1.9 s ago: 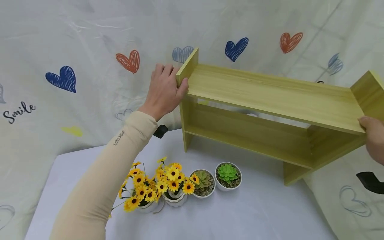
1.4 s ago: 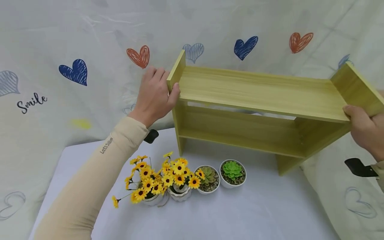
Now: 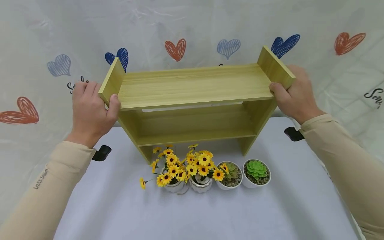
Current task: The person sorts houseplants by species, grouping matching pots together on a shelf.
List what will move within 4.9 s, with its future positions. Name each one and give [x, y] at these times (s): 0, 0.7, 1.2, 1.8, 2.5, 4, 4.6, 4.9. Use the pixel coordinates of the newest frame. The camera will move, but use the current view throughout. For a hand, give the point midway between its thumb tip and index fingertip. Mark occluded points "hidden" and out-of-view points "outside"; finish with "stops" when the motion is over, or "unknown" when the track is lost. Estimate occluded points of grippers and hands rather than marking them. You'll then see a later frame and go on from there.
right hand: [281, 83] [273, 83] [280, 81] [286, 108] [290, 159] [258, 173] [261, 173] [263, 172]

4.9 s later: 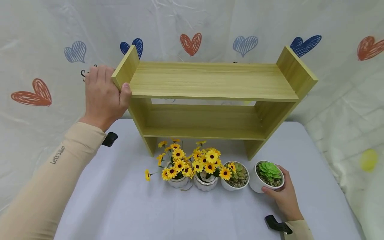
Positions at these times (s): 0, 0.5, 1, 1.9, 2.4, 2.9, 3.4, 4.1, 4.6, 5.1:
bright green succulent in white pot: [268, 177] [274, 174] [280, 168] [275, 142] [263, 122] [246, 98] [230, 80] [187, 67] [158, 62] [147, 61]
right hand: [273, 177] [280, 174] [286, 168] [280, 140] [270, 122] [254, 96] [237, 77] [193, 61] [164, 57] [153, 57]

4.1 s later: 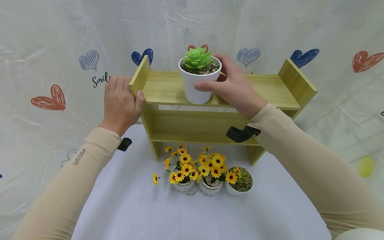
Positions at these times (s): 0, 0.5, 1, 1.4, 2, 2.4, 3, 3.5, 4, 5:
bright green succulent in white pot: [199, 75] [172, 71] [161, 69] stops
right hand: [205, 70] [178, 66] [168, 66] [177, 70] [208, 104] [232, 136] [260, 152] [257, 163] [249, 172] [242, 180]

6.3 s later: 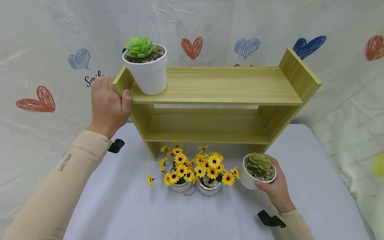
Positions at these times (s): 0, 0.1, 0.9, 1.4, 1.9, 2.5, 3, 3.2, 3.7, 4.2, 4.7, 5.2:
olive green succulent in white pot: [259, 171] [261, 170] [276, 155] [281, 132] [284, 97] [277, 73] [276, 68] [275, 69] [272, 65] stops
right hand: [263, 169] [265, 168] [281, 155] [285, 132] [289, 91] [282, 63] [284, 63] [286, 68] [281, 65] [284, 64] [302, 105] [274, 150]

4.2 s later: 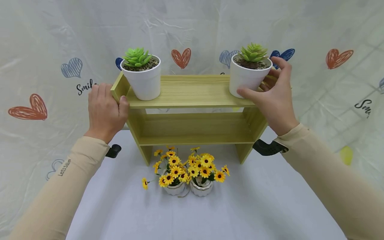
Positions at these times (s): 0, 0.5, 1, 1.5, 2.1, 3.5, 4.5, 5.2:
yellow sunflowers in ribbed white pot: [202, 175] [202, 175] [202, 175] [202, 175] [202, 175] [204, 173] [223, 165] [215, 140]
right hand: [261, 72] [276, 105] [257, 146] [234, 166] [216, 171] [208, 179] [228, 169] [221, 147]

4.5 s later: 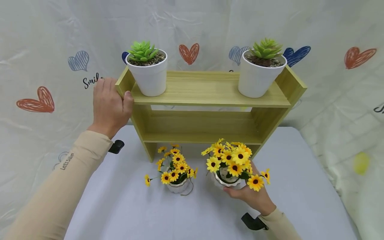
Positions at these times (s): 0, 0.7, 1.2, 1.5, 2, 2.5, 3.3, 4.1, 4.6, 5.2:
yellow sunflowers in ribbed white pot: [229, 167] [221, 141] [209, 129] [201, 127] [183, 125] [167, 122] [159, 120] stops
right hand: [234, 171] [228, 148] [215, 136] [208, 129] [191, 124] [173, 119] [172, 119] [204, 158] [203, 173] [191, 175]

